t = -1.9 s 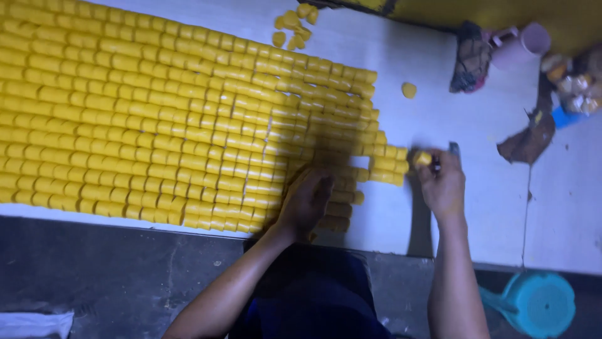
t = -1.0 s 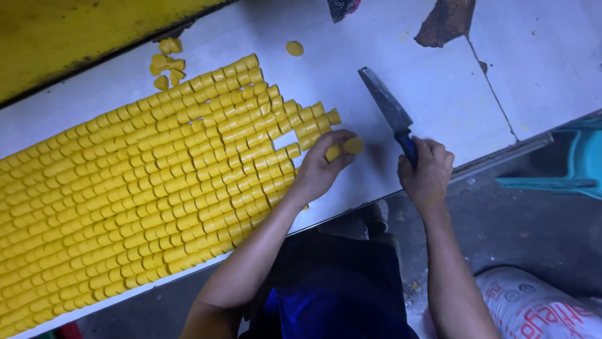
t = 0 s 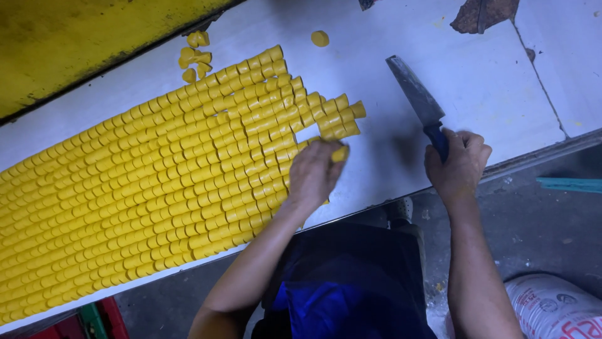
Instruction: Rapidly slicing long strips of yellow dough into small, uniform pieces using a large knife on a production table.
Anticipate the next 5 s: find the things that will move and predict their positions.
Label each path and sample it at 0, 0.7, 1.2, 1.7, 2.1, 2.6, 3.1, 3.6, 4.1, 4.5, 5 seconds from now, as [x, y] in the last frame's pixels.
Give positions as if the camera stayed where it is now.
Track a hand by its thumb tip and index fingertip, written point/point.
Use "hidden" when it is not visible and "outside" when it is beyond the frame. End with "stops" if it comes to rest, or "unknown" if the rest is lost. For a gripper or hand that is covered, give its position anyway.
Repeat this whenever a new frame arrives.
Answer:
large knife with blue handle: [424, 107] [423, 108] [410, 104] [382, 112] stops
bunch of yellow dough scraps: [196, 57] [196, 57] [196, 57] [196, 57] [196, 57] [196, 57] [194, 67] [197, 70] [180, 173] [211, 201] [243, 214]
flat round yellow dough slice: [320, 39] [320, 39] [320, 39] [315, 42] [300, 66] hidden hidden hidden hidden hidden hidden
small yellow dough piece: [340, 153] [354, 143] stops
left hand: [344, 164]/[340, 146] [349, 159]/[342, 136] [328, 162]/[327, 148] [274, 197]/[279, 185] [248, 190]/[256, 175] [240, 222]/[243, 228] [216, 244]/[218, 240] [219, 225]/[218, 225] [165, 182]/[169, 165] [173, 198]/[189, 185] [221, 200]/[233, 192]
right hand: [429, 149]/[445, 131] [430, 151]/[444, 134] [414, 149]/[427, 125] [322, 55]/[311, 31] [289, 78]/[292, 69] [210, 79]/[197, 60] [196, 78]/[177, 64] [192, 71]/[184, 72] [187, 194]/[167, 172] [217, 128]/[210, 118] [234, 225]/[219, 211]

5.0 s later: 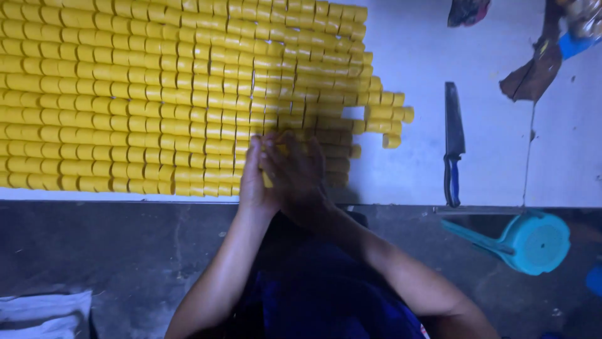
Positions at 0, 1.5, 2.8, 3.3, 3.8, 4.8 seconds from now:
large knife with blue handle: [454, 143] [464, 143] [428, 67] [428, 67] [424, 53] hidden
bunch of yellow dough scraps: [273, 165] [309, 200] [315, 188] [321, 173] [302, 227] outside
left hand: [254, 141]/[269, 136] [324, 188]/[321, 188] [330, 177]/[327, 163] [332, 164]/[330, 164] [271, 206]/[293, 204] [72, 334]/[66, 337]
right hand: [269, 175]/[258, 152] [442, 186]/[465, 168] [367, 146]/[363, 145] [410, 160]/[410, 151] [425, 102]/[433, 77] [107, 165]/[84, 161]

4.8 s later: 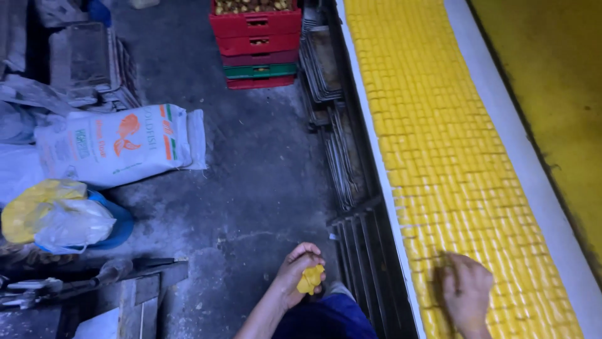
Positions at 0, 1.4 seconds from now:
bunch of yellow dough scraps: [310, 279] outside
left hand: [319, 262]/[316, 258] outside
right hand: [451, 271]/[451, 257] [396, 125]/[399, 118]

